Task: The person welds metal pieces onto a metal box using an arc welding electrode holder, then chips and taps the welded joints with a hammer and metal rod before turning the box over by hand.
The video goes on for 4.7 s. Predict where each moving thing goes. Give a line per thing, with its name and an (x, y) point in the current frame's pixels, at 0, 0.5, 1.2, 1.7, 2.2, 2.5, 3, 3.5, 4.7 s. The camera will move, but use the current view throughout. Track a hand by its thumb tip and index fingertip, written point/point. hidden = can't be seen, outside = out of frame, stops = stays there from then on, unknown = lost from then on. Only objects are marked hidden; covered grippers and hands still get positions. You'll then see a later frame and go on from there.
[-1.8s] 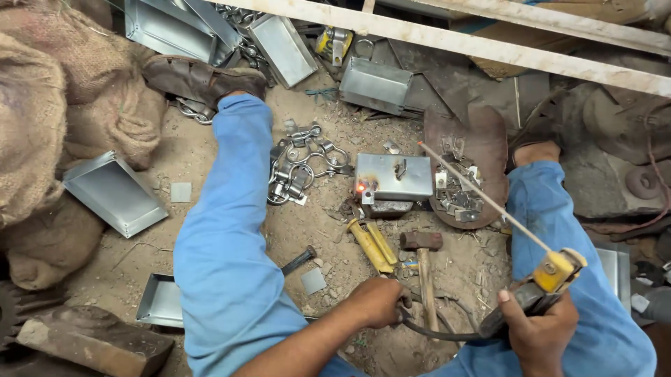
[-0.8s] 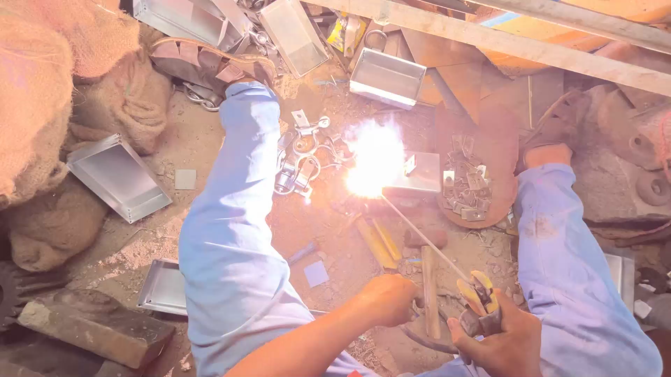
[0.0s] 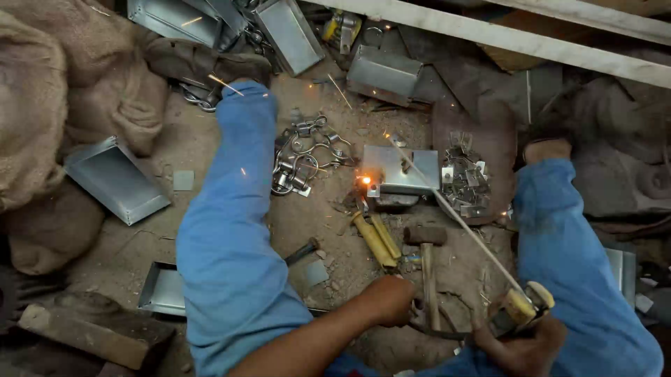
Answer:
yellow and black electrode holder with welding rod: (520, 312) (527, 299) (487, 304) (484, 301) (496, 306) (521, 305) (538, 295) (569, 291) (549, 278)
left hand: (402, 321)/(410, 310) (401, 319)/(403, 313) (404, 325)/(406, 320) (402, 326)/(409, 315) (409, 326)/(412, 317) (404, 323)/(408, 315) (402, 319)/(405, 314) (407, 292)/(411, 289) (420, 144)/(423, 135)
right hand: (477, 323)/(501, 302) (487, 310)/(506, 297) (456, 318)/(478, 292) (450, 314)/(475, 291) (460, 319)/(486, 300) (479, 316)/(504, 295) (495, 300)/(515, 297) (523, 290)/(540, 293) (508, 281)/(533, 270)

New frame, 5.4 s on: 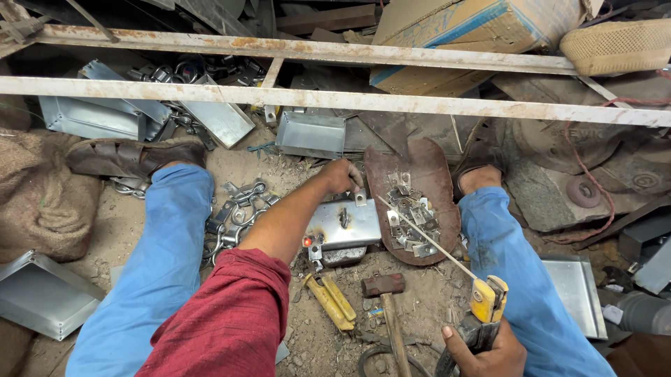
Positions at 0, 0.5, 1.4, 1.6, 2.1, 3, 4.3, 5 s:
yellow and black electrode holder with welding rod: (484, 315) (490, 315) (493, 315) (492, 316) (480, 315) (469, 317) (458, 314) (454, 314)
left hand: (357, 192)/(362, 185) (352, 203)/(356, 193) (355, 187)/(355, 182) (353, 191)/(354, 189) (352, 194)/(351, 183) (348, 191)/(342, 183) (353, 194)/(345, 181) (341, 183)/(343, 178)
right hand: (451, 331)/(472, 307) (455, 329)/(478, 305) (458, 328)/(483, 304) (457, 329)/(481, 305) (446, 329)/(468, 306) (434, 331)/(458, 302) (428, 331)/(457, 299) (421, 329)/(450, 305)

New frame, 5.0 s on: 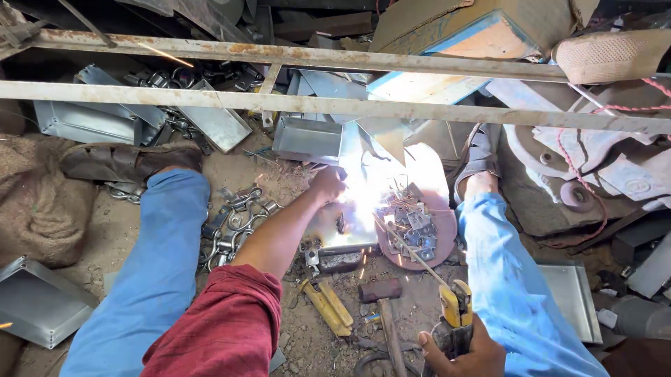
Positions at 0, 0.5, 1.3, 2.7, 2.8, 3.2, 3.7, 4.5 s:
yellow and black electrode holder with welding rod: (455, 319) (471, 321) (419, 326) (397, 333) (398, 332) (400, 331) (401, 332) (407, 339)
left hand: (341, 187)/(343, 183) (353, 200)/(344, 186) (364, 329)/(363, 305) (389, 370)/(392, 367) (390, 371)/(390, 368) (389, 370)/(389, 356) (390, 371)/(390, 364) (395, 376)/(396, 368)
right hand: (423, 335)/(451, 310) (439, 337)/(467, 307) (397, 344)/(421, 318) (379, 351)/(404, 320) (381, 350)/(404, 322) (382, 354)/(408, 320) (390, 351)/(404, 325) (393, 353)/(413, 327)

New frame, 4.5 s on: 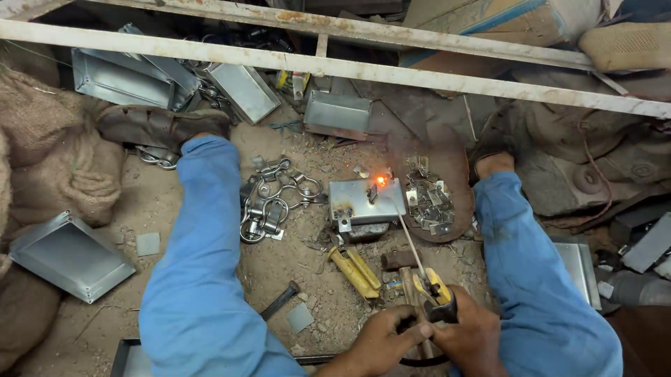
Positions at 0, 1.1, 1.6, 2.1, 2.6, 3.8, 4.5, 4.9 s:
yellow and black electrode holder with welding rod: (437, 298) (438, 298) (439, 298) (455, 293) (481, 308) (470, 308) (490, 289) (450, 282)
left hand: (427, 329)/(425, 324) (426, 331)/(423, 328) (428, 331)/(424, 330) (427, 331)/(427, 312) (434, 355)/(443, 333) (429, 354)/(437, 325) (430, 348)/(429, 342) (427, 330)/(421, 301)
right hand: (423, 310)/(444, 287) (423, 317)/(444, 288) (423, 315)/(444, 287) (430, 306)/(453, 295) (448, 320)/(470, 293) (440, 325)/(464, 298) (460, 303)/(472, 289) (432, 290)/(438, 279)

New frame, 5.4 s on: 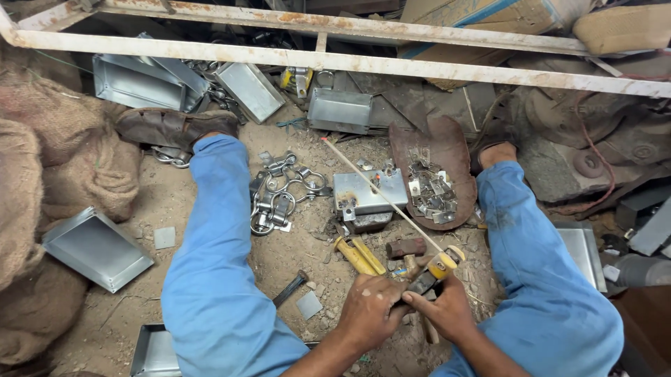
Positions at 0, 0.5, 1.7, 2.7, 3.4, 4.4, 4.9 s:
yellow and black electrode holder with welding rod: (431, 275) (438, 235) (441, 187) stops
sheet metal box with welded fittings: (370, 192) (370, 192) (370, 192) (380, 189) (348, 198) (311, 238) (311, 237)
left hand: (411, 309)/(406, 289) (415, 293)/(410, 270) (313, 173)/(317, 171) (354, 172)/(356, 173) (326, 155)/(320, 152) (287, 225)/(285, 220) (292, 237)/(292, 238)
right hand: (408, 297)/(421, 266) (445, 232)/(425, 242) (528, 256)/(512, 237) (493, 260)/(482, 251) (490, 266)/(478, 255) (478, 268)/(470, 257) (476, 268)/(466, 257)

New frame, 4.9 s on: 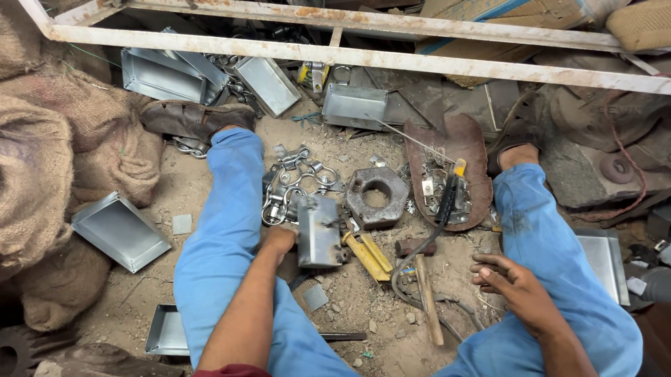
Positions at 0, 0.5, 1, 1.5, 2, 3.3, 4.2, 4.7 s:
sheet metal box with welded fittings: (319, 231) (324, 234) (327, 235) (350, 248) (357, 281) (350, 280) outside hidden
left hand: (300, 231)/(300, 232) (320, 234)/(316, 236) (301, 230)/(299, 226) (341, 234)/(347, 227) (319, 217)/(319, 208) (300, 223)/(297, 215) (289, 222)/(289, 214) (292, 225)/(292, 219)
right hand: (483, 270)/(474, 259) (480, 273)/(472, 261) (479, 272)/(472, 261) (386, 272)/(388, 225) (393, 258)/(395, 240) (352, 286)/(353, 283) (525, 187)/(535, 181) (473, 156)/(482, 148)

